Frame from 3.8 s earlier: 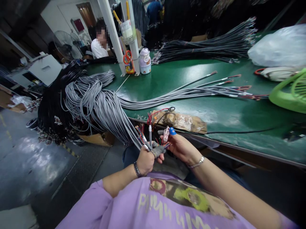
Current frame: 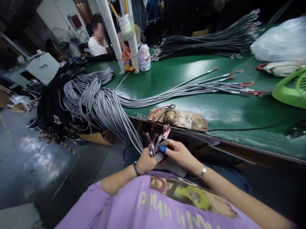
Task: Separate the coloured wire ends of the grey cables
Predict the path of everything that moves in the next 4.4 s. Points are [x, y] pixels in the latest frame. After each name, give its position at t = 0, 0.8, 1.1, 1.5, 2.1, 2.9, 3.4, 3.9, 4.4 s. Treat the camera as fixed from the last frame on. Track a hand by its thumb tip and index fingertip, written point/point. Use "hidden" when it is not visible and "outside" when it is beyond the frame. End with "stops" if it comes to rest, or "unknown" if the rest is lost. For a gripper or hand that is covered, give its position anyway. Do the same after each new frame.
bunch of grey cables with coloured wire ends: [142, 150] [141, 148] [141, 148] [141, 150] [141, 144] [144, 142] [144, 143] [144, 144] [143, 147]
left hand: [170, 154]/[166, 158] [163, 148]/[163, 153] [164, 150]/[163, 154] [165, 151]/[163, 156] [164, 147]/[165, 152] [168, 143]/[169, 149] [168, 146]/[168, 152] [166, 143]/[167, 148] [164, 146]/[166, 151]
right hand: [158, 148]/[160, 150] [161, 142]/[164, 146] [158, 146]/[159, 148] [158, 146]/[162, 150] [170, 130]/[165, 138] [171, 125]/[160, 135] [172, 125]/[163, 132] [169, 126]/[160, 134] [172, 129]/[163, 137]

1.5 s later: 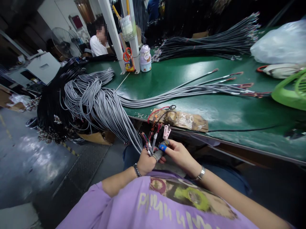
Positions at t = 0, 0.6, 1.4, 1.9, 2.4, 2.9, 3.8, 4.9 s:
bunch of grey cables with coloured wire ends: [142, 149] [142, 144] [145, 141] [145, 143] [145, 144] [144, 147] [143, 148] [144, 142]
left hand: [166, 151]/[163, 156] [165, 147]/[165, 152] [169, 143]/[169, 149] [168, 146]/[169, 152] [167, 143]/[168, 149] [165, 146]/[166, 151] [165, 149]/[165, 154] [170, 145]/[168, 151]
right hand: [159, 146]/[163, 150] [171, 130]/[166, 138] [172, 125]/[161, 135] [173, 125]/[164, 132] [170, 126]/[161, 134] [173, 130]/[164, 137] [165, 147]/[166, 144] [170, 125]/[164, 133]

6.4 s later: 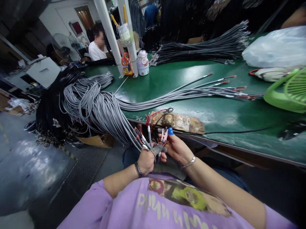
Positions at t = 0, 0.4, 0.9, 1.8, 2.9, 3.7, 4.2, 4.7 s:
left hand: [164, 144]/[165, 151] [162, 147]/[164, 153] [162, 146]/[163, 152] [163, 148]/[164, 154] [167, 154]/[164, 158] [163, 152]/[164, 157] [166, 145]/[167, 151] [166, 147]/[166, 153]
right hand: [169, 128]/[159, 136] [171, 129]/[163, 135] [167, 129]/[162, 138] [170, 130]/[162, 140] [159, 149]/[158, 151] [162, 145]/[164, 150] unknown

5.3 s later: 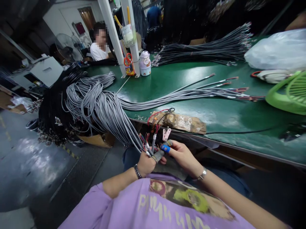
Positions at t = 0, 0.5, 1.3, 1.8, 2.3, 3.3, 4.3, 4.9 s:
left hand: [165, 151]/[163, 155] [161, 148]/[161, 152] [164, 149]/[164, 155] [163, 147]/[163, 151] [167, 144]/[166, 150] [162, 141]/[162, 145] [165, 144]/[163, 148] [162, 147]/[161, 152]
right hand: [163, 147]/[165, 151] [163, 145]/[162, 148] [164, 145]/[164, 149] [172, 137]/[168, 143] [169, 129]/[161, 134] [168, 128]/[164, 133] [169, 128]/[164, 132] [165, 146]/[167, 149]

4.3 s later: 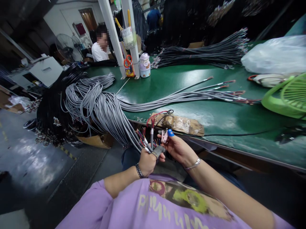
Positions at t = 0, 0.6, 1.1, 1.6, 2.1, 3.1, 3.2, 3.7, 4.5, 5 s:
bunch of grey cables with coloured wire ends: [142, 147] [141, 150] [140, 149] [139, 146] [140, 146] [147, 160] [146, 161] [127, 160] [144, 150] [145, 152]
single grey cable: hidden hidden [152, 151] [150, 150] [151, 150] [172, 165] [170, 165] [169, 157] hidden hidden
left hand: [163, 145]/[162, 149] [161, 149]/[160, 153] [163, 153]/[162, 151] [163, 151]/[161, 147] [164, 150]/[162, 147] [176, 176]/[176, 168] [176, 175]/[176, 168] [140, 164]/[142, 166] [168, 155]/[170, 157] [169, 155]/[163, 156]
right hand: [168, 130]/[163, 134] [163, 148]/[165, 150] [163, 146]/[166, 151] [166, 134]/[166, 140] [168, 128]/[162, 135] [179, 167]/[174, 162] [179, 166]/[174, 161] [204, 149]/[201, 148] [160, 167]/[165, 173] [163, 152]/[166, 154]

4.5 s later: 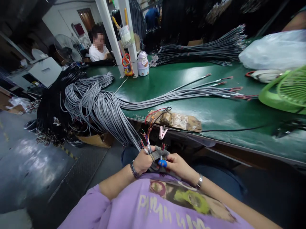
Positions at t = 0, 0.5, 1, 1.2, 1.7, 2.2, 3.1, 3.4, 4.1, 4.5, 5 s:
bunch of grey cables with coloured wire ends: [142, 147] [143, 149] [140, 145] [140, 145] [142, 148] [141, 146] [139, 146] [138, 144] [143, 140] stops
left hand: [165, 151]/[167, 153] [166, 151]/[161, 153] [160, 148]/[158, 152] [160, 146]/[158, 151] [164, 151]/[160, 156] [160, 149]/[157, 155] [157, 146]/[155, 152] [157, 146]/[154, 152] [164, 145]/[159, 148] [164, 146]/[160, 150] [163, 141]/[160, 147]
right hand: [158, 163]/[163, 169] [160, 148]/[163, 151] [160, 146]/[162, 150] [161, 145]/[164, 149] [157, 146]/[160, 149] [168, 138]/[170, 143] [159, 146]/[161, 151] [168, 139]/[165, 146] [165, 126]/[159, 133] [168, 125]/[160, 133] [165, 127]/[161, 133]

